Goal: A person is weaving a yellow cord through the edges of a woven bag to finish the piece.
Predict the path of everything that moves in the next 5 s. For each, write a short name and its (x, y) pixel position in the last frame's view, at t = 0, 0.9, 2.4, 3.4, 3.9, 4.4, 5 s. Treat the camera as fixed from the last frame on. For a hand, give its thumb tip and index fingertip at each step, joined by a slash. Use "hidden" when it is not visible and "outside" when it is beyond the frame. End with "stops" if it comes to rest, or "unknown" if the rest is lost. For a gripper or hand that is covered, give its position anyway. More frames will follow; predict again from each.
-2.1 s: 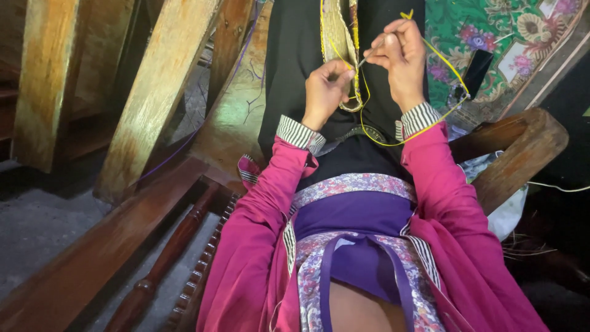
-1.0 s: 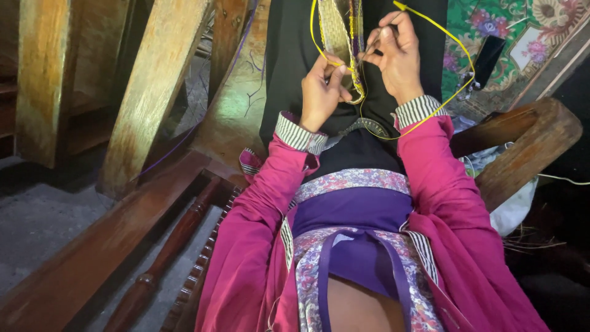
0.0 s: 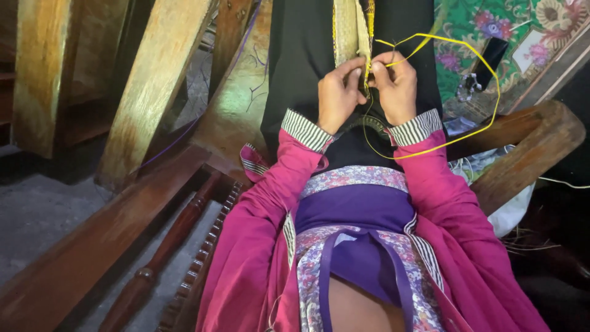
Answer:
woven straw bag: (350, 35) (352, 37) (350, 23) (380, 0) (421, 9) (428, 8) (412, 3)
yellow cord: (498, 92) (490, 104) (485, 112) (464, 134) (501, 151) (521, 143) (479, 145)
metal needle: hidden hidden hidden hidden hidden (419, 67) (409, 50)
left hand: (357, 71)/(366, 60) (367, 76)/(364, 65) (358, 81)/(361, 71) (355, 64)/(356, 55) (380, 79)/(378, 71) (390, 80)/(382, 68) (379, 66)/(377, 55)
right hand: (377, 64)/(373, 65) (375, 70)/(382, 67) (414, 38)/(421, 29) (386, 64)/(393, 62) (389, 95)/(394, 105) (452, 68)/(455, 64) (432, 50)/(435, 47)

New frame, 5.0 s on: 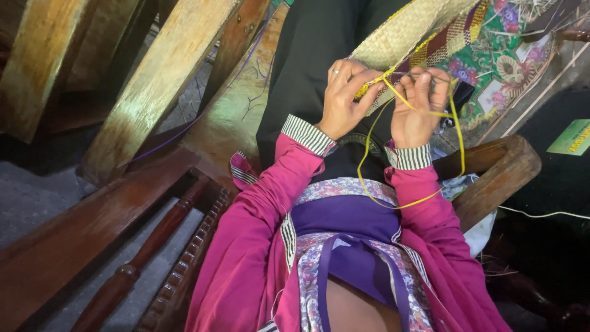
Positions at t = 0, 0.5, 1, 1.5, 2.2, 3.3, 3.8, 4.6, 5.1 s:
woven straw bag: (415, 32) (415, 37) (398, 34) (388, 38) (400, 40) (393, 34) (396, 22) (390, 26) (385, 34)
yellow cord: (462, 161) (471, 153) (470, 149) (485, 154) (488, 158) (460, 160) (495, 140) (516, 123) (512, 94)
metal needle: (406, 74) (401, 69) (405, 69) (409, 72) (408, 79) (404, 78) (408, 69) (396, 62) (392, 61)
left hand: (381, 83)/(380, 73) (377, 80)/(380, 71) (376, 79)/(380, 74) (375, 81)/(374, 79) (381, 87)/(375, 85) (377, 80)/(377, 72) (378, 82)/(379, 77) (373, 82)/(368, 64) (371, 89)/(371, 69)
right hand: (425, 76)/(428, 74) (423, 66)/(424, 65) (423, 66)/(424, 64) (426, 67)/(426, 66) (428, 75)/(429, 75) (423, 69)/(423, 68) (429, 67)/(435, 62) (413, 51)/(416, 50) (407, 40)/(407, 38)

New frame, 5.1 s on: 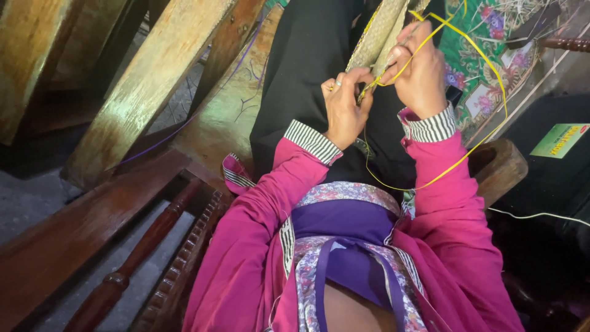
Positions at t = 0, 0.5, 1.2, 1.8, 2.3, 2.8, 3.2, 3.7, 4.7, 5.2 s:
woven straw bag: (381, 39) (377, 43) (358, 48) (356, 43) (353, 49) (352, 49) (352, 50) (361, 51) (367, 39) (363, 46)
yellow cord: (504, 101) (488, 104) (460, 133) (461, 154) (463, 146) (470, 141) (471, 137) (482, 142) (443, 106) (427, 89)
metal needle: (387, 66) (381, 59) (374, 50) (370, 56) (367, 60) (364, 61) (360, 67) (370, 103) (395, 192) hidden
left hand: (366, 93)/(367, 73) (373, 94)/(372, 86) (362, 98)/(361, 92) (359, 92)/(359, 91) (360, 94)/(359, 93) (361, 93)/(358, 91) (361, 101)/(357, 94) (375, 105)/(359, 105) (375, 92)/(354, 83) (350, 128)/(347, 138)
right hand: (402, 45)/(402, 43) (395, 53)/(395, 53) (375, 57)/(378, 46) (370, 55)/(377, 49) (365, 59)/(367, 61) (362, 68)/(365, 70) (359, 70)/(362, 73) (373, 100)/(369, 94) (361, 183)/(356, 174) (445, 134)/(440, 121)

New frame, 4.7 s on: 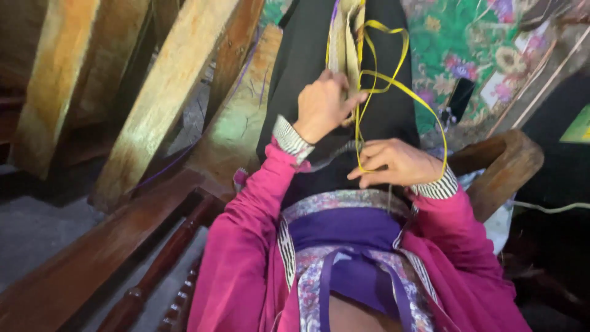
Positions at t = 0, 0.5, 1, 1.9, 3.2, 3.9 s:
yellow cord: (429, 106) (419, 89) (380, 171) (353, 168) (358, 158) (435, 257)
left hand: (364, 98)/(344, 92) (346, 136)/(344, 145) (368, 186)/(347, 185) (339, 91)/(340, 88) (326, 42)/(325, 37) (340, 42)/(335, 48)
right hand: (356, 189)/(350, 180) (446, 131)/(439, 118) (349, 130)/(350, 125) (370, 93)/(378, 81) (370, 201)/(362, 197) (366, 131)/(372, 132)

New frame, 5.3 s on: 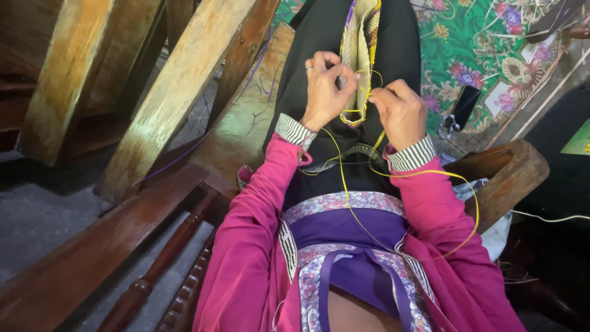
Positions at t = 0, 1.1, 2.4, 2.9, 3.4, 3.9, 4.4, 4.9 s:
yellow cord: (466, 240) (483, 242) (495, 232) (502, 229) (497, 228) (495, 230) (504, 228) (513, 231)
left hand: (357, 76)/(351, 82) (365, 91)/(360, 92) (365, 87)/(358, 83) (371, 89)/(358, 89) (364, 87)/(357, 92) (355, 84)/(355, 92) (358, 86)/(358, 92) (351, 97)/(365, 93)
right hand: (372, 93)/(373, 95) (381, 97)/(376, 96) (365, 102)/(362, 96) (361, 105)/(361, 94) (362, 107)/(364, 93) (367, 112)/(364, 95) (364, 118)/(364, 96) (368, 118)/(365, 96)

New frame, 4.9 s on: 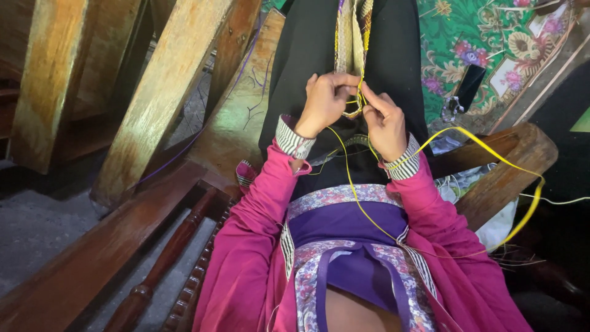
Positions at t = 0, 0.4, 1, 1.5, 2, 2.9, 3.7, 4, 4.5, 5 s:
woven straw bag: (352, 50) (354, 50) (354, 57) (354, 57) (354, 57) (353, 47) (352, 40) (349, 35) stops
yellow cord: (521, 224) (515, 236) (506, 215) (497, 194) (353, 121) (463, 118) (464, 102) (470, 40) (447, 42) (446, 40)
metal needle: hidden hidden hidden hidden hidden (387, 66) (386, 64) (376, 49) (364, 45) (365, 46)
left hand: (349, 87)/(363, 83) (349, 91)/(359, 79) (405, 95)/(403, 92) (380, 91)/(377, 93) (349, 55)/(345, 44) (363, 70)/(355, 69) (360, 68)/(357, 68) (353, 67)/(354, 65) (360, 67)/(355, 63) (360, 67)/(357, 64)
right hand: (368, 109)/(363, 86) (381, 116)/(386, 115) (416, 97)/(422, 72) (401, 102)/(391, 101) (389, 139)/(381, 138) (414, 59)/(415, 59) (405, 60)/(414, 53) (395, 23)/(388, 26) (369, 30)/(365, 39) (368, 31)/(362, 37)

